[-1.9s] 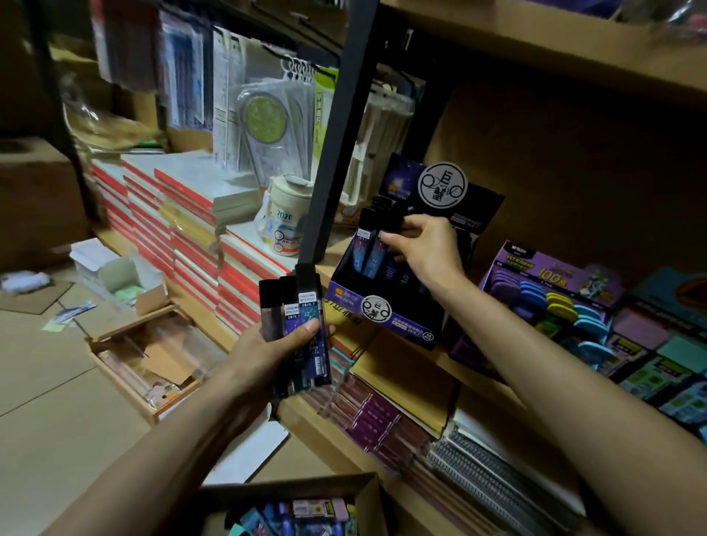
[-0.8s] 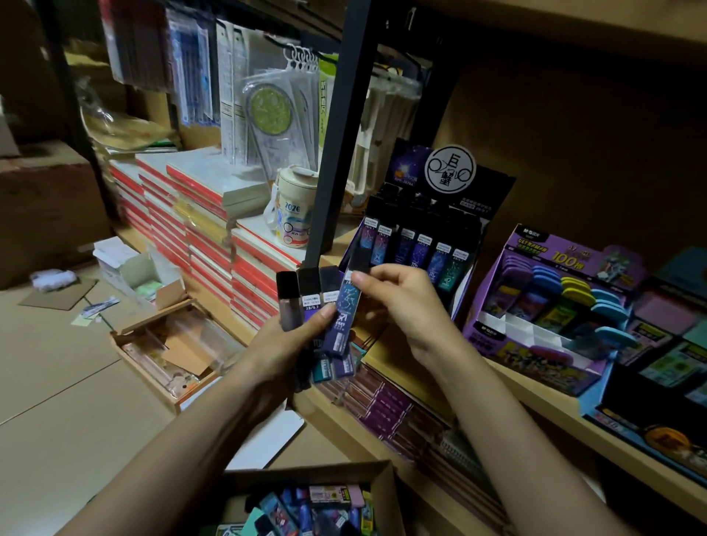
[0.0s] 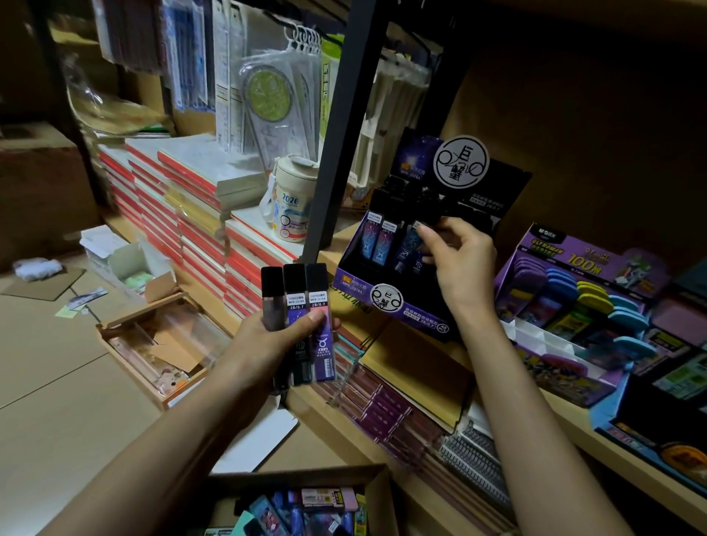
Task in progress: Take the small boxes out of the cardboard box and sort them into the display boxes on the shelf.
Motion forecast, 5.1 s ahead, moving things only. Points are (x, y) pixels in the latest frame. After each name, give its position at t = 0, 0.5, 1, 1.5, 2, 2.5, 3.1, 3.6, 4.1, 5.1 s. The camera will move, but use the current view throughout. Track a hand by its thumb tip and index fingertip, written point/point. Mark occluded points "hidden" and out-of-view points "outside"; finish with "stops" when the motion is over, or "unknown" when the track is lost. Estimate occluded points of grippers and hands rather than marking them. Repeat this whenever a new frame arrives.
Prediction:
purple-pink lead tube with black cap: (320, 323) (323, 322) (349, 334) (452, 242) (426, 257) stops
purple-teal lead tube with black cap: (297, 320) (300, 320) (325, 326) (320, 322) (329, 324) (333, 319) (412, 282) (450, 263) (445, 266) (445, 266)
dark red lead tube with black cap: (274, 313) (277, 312) (302, 318) (300, 312) (307, 313) (308, 309) (327, 312) (331, 312) (345, 311) (420, 311)
left hand: (318, 313)/(322, 310) (321, 314)/(328, 309) (351, 327)/(348, 320) (336, 316)/(338, 306) (341, 316)/(347, 309) (347, 309)/(351, 306) (358, 306)/(370, 310) (334, 299)/(342, 315) (353, 304)/(361, 299) (433, 310)/(441, 297)
right hand: (421, 224)/(420, 223) (412, 230)/(418, 244) (348, 295)/(347, 307) (486, 215)/(492, 206) (444, 232)/(445, 223) (442, 232)/(442, 251) (444, 242)/(444, 241) (477, 229)/(479, 217) (466, 234)/(465, 227) (440, 287)/(450, 267)

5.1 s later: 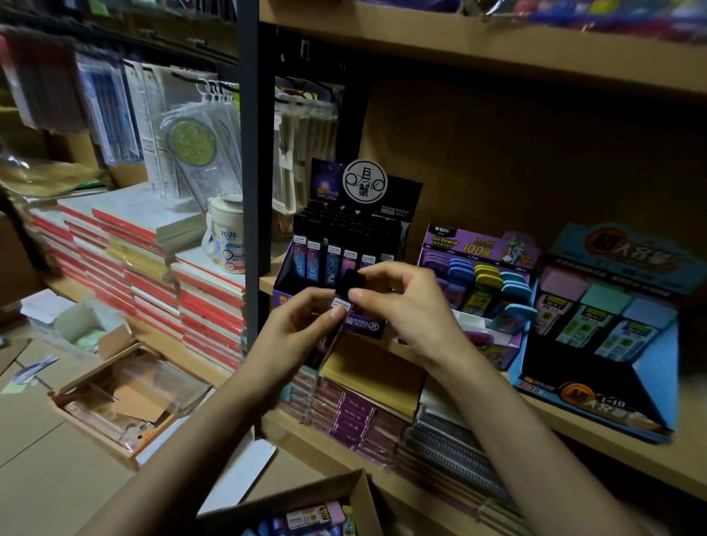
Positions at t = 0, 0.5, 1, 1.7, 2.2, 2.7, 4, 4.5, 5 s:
dark red lead tube with black cap: (337, 314) (389, 263) (384, 278) stops
left hand: (341, 311)/(350, 298) (321, 307)/(310, 274) (320, 308)/(315, 282) (326, 317)/(331, 288) (309, 318)/(312, 279) (266, 527)/(264, 504) outside outside outside
right hand: (348, 290)/(351, 273) (404, 230)/(405, 215) (391, 252)/(390, 238) (426, 290)/(429, 265) (429, 264)/(433, 242) (371, 480)/(369, 464) outside outside outside

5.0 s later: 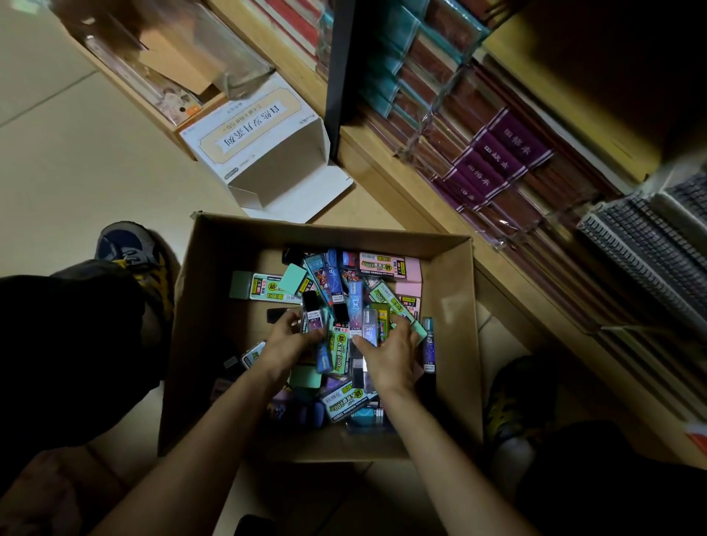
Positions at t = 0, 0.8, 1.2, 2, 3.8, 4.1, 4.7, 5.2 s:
dark blue lead tube with black cap: hidden hidden (384, 371) (439, 352) hidden hidden hidden hidden
yellow-green lead case: hidden (353, 381) (373, 386) (422, 363) hidden hidden hidden hidden
light blue and pink lead tube: (355, 306) (355, 306) (365, 335) (378, 292) hidden hidden hidden hidden
light blue and pink lead tube: (317, 334) (330, 350) (325, 363) (354, 325) hidden hidden hidden hidden
mint green lead case: (305, 370) (312, 384) (310, 398) (365, 401) hidden hidden hidden hidden
left hand: (325, 332)/(317, 320) (338, 352)/(330, 342) (338, 366)/(325, 349) (420, 337)/(410, 312) unknown
right hand: (354, 335)/(391, 316) (347, 350)/(363, 338) (367, 368)/(377, 360) (405, 355)/(402, 321) unknown

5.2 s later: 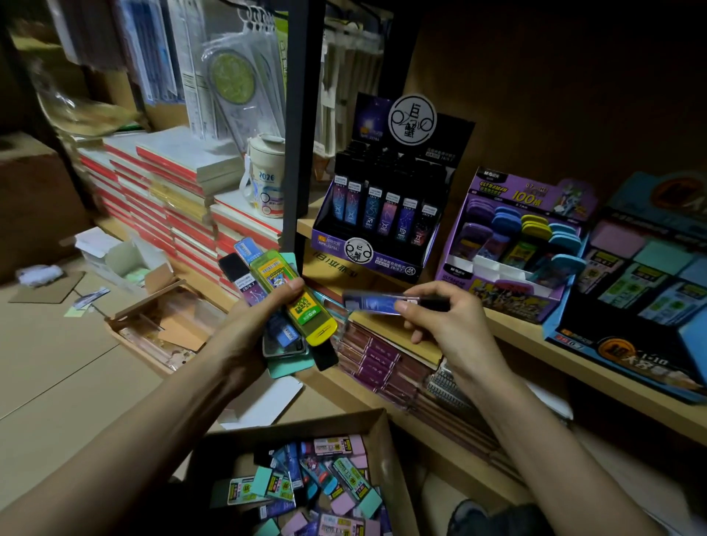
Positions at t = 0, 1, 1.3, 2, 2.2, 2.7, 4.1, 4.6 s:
dark blue lead tube with black cap: (392, 304) (351, 194) (351, 202) (342, 203) stops
yellow-green lead case: (294, 298) (274, 278) (278, 277) (290, 285) (310, 278) (333, 279) (546, 236) (525, 249)
dark blue lead tube with black cap: (323, 353) (310, 333) (315, 333) (326, 340) (332, 342) (347, 350) (373, 319) (380, 324)
light blue and pink lead tube: (251, 254) (223, 235) (227, 233) (240, 250) (258, 261) (281, 250) (347, 270) (357, 274)
light blue and pink lead tube: (258, 300) (236, 282) (241, 280) (256, 292) (270, 296) (297, 298) (338, 297) (347, 299)
mint green lead case: (283, 332) (263, 313) (267, 314) (285, 317) (299, 325) (321, 321) (358, 303) (368, 307)
mint green lead case: (289, 362) (272, 343) (275, 343) (292, 353) (304, 357) (322, 363) (359, 359) (367, 364)
left hand: (300, 286)/(304, 280) (278, 264)/(280, 258) (281, 265)/(284, 257) (297, 274)/(303, 271) (313, 286)/(321, 283) (352, 298)/(343, 285) (384, 308)/(378, 289) (408, 322)/(384, 293)
right hand: (397, 304)/(402, 297) (348, 166)/(355, 154) (341, 175)/(352, 174) (305, 304)/(307, 295) (327, 293)/(322, 295) (362, 284)/(349, 289) (555, 221)/(566, 198) (533, 225)/(538, 210)

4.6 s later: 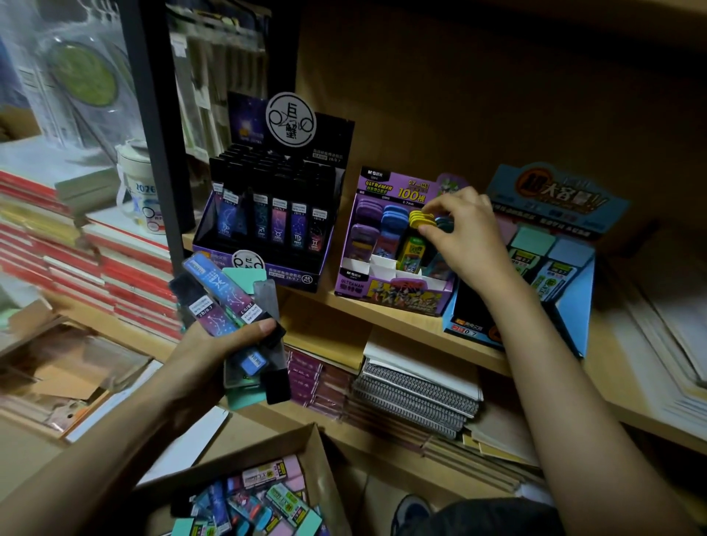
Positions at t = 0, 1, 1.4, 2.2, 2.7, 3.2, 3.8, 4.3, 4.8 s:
dark blue lead tube with black cap: (271, 343) (225, 295) (232, 288) (238, 207) (234, 215) stops
light blue and pink lead tube: (229, 293) (139, 277) (122, 286) (71, 294) (78, 294) (112, 296) (251, 319) (262, 309) (233, 379)
light blue and pink lead tube: (218, 324) (147, 313) (123, 315) (74, 327) (80, 325) (105, 337) (183, 351) (150, 328) (146, 321)
mint green lead case: (245, 328) (187, 317) (170, 321) (120, 333) (128, 331) (149, 349) (207, 360) (179, 330) (173, 326)
mint green lead case: (247, 393) (204, 379) (190, 383) (132, 406) (141, 405) (141, 434) (184, 448) (195, 405) (189, 400)
left hand: (279, 342)/(273, 308) (207, 310)/(220, 300) (192, 314)/(212, 307) (141, 318)/(140, 320) (151, 320)/(167, 316) (171, 346)/(190, 324) (240, 368)/(247, 344) (209, 324)/(216, 301) (200, 314)/(211, 295)
right hand: (420, 221)/(423, 207) (254, 304)/(244, 294) (268, 295)/(250, 279) (249, 177)/(243, 149) (240, 186)/(238, 165) (218, 254)/(209, 249) (258, 293)/(260, 295) (282, 304)/(291, 295) (210, 342)/(214, 332)

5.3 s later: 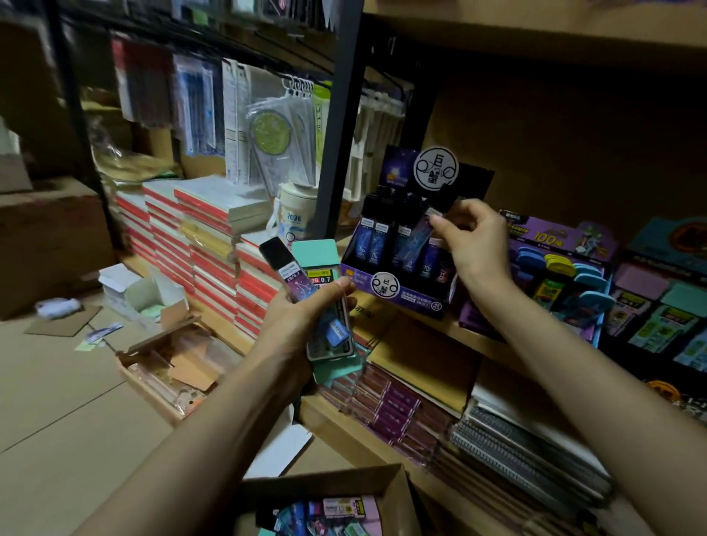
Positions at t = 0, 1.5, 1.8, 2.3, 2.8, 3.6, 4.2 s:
light blue and pink lead tube: (418, 239) (402, 248) stops
light blue and pink lead tube: (303, 292) (370, 322) (405, 278) (421, 248) (413, 253) stops
mint green lead case: (324, 300) (367, 371) (373, 332) (334, 326) (332, 318) (408, 357) outside
mint green lead case: (337, 368) (361, 421) (371, 406) (338, 395) (338, 389) (385, 425) (485, 375)
left hand: (349, 283)/(347, 280) (412, 336)/(400, 328) (391, 299)/(397, 312) (345, 288)/(351, 294) (344, 281)/(352, 286) (433, 339)/(426, 329) (506, 328)/(505, 328)
right hand: (432, 216)/(437, 214) (367, 293)/(368, 266) (420, 247)/(431, 237) (432, 222)/(445, 213) (419, 234)/(429, 223) (415, 312)/(411, 314) outside

